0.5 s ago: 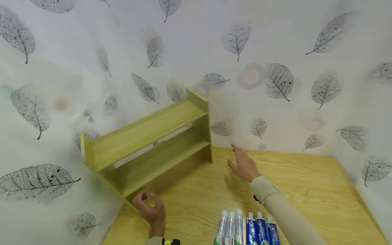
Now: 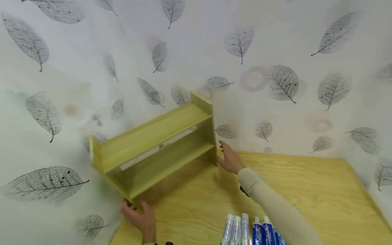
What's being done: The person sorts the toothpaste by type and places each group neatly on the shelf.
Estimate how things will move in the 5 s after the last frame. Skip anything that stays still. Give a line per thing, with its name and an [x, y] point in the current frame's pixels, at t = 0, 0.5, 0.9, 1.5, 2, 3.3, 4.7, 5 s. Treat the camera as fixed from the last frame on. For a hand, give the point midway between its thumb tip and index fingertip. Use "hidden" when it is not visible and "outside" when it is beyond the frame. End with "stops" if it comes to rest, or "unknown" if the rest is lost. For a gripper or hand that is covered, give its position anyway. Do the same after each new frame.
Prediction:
two-tier wooden shelf: [159, 145] [159, 145] [157, 147] [157, 147] [162, 147] [208, 141] [237, 144] [243, 144]
left hand: [131, 201] [130, 201] [131, 202] [130, 203] [133, 199] [165, 178] [186, 173] [189, 172]
right hand: [218, 149] [214, 147] [215, 146] [214, 146] [220, 149] [260, 161] [289, 177] [296, 180]

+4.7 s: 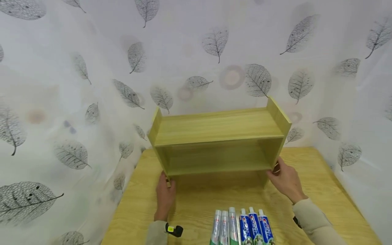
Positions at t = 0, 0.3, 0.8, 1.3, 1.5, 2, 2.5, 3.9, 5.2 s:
two-tier wooden shelf: [219, 141] [225, 141] [226, 141] [226, 141] [227, 141] [232, 143] stops
left hand: [171, 174] [174, 173] [176, 174] [176, 174] [176, 174] stops
right hand: [269, 169] [274, 170] [276, 171] [275, 171] [277, 172] [283, 177] [283, 177] [277, 198] [266, 235]

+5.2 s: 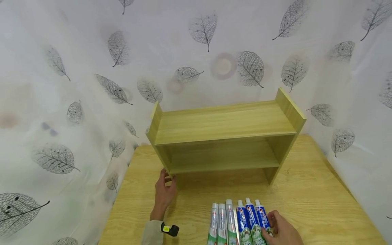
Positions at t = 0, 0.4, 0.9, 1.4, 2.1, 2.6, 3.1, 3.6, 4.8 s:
blue and green Crest toothpaste tube: [264, 223] [264, 223] [264, 223] [264, 223] [272, 217] [282, 197] [288, 179] [290, 162] [269, 114]
right hand: [262, 225] [262, 230] [263, 233] [264, 232] [273, 224] [282, 207] [289, 190] [294, 171] [272, 121]

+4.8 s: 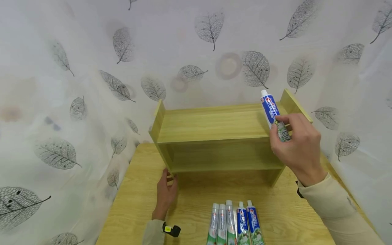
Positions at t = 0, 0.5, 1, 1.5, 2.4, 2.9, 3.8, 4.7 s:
blue and green Crest toothpaste tube: [274, 116] [266, 112] stops
right hand: [277, 123] [269, 114] [268, 113] [266, 113] [264, 112] [272, 130] [259, 175] [252, 218]

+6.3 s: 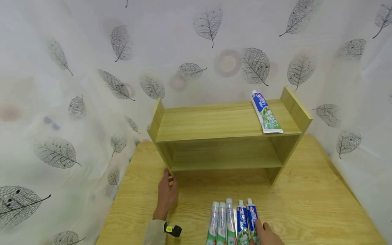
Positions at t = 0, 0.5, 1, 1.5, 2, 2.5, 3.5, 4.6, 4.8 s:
blue and green Crest toothpaste tube: hidden [254, 222] [253, 218] [254, 210] [255, 204] [250, 199] [252, 160] [233, 111] [232, 112]

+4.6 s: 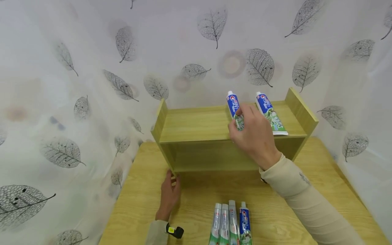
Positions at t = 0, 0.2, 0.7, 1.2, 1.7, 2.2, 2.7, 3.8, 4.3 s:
right hand: [236, 119] [236, 118] [231, 117] [225, 119] [241, 133] [252, 157] [253, 178] [245, 214] [242, 224]

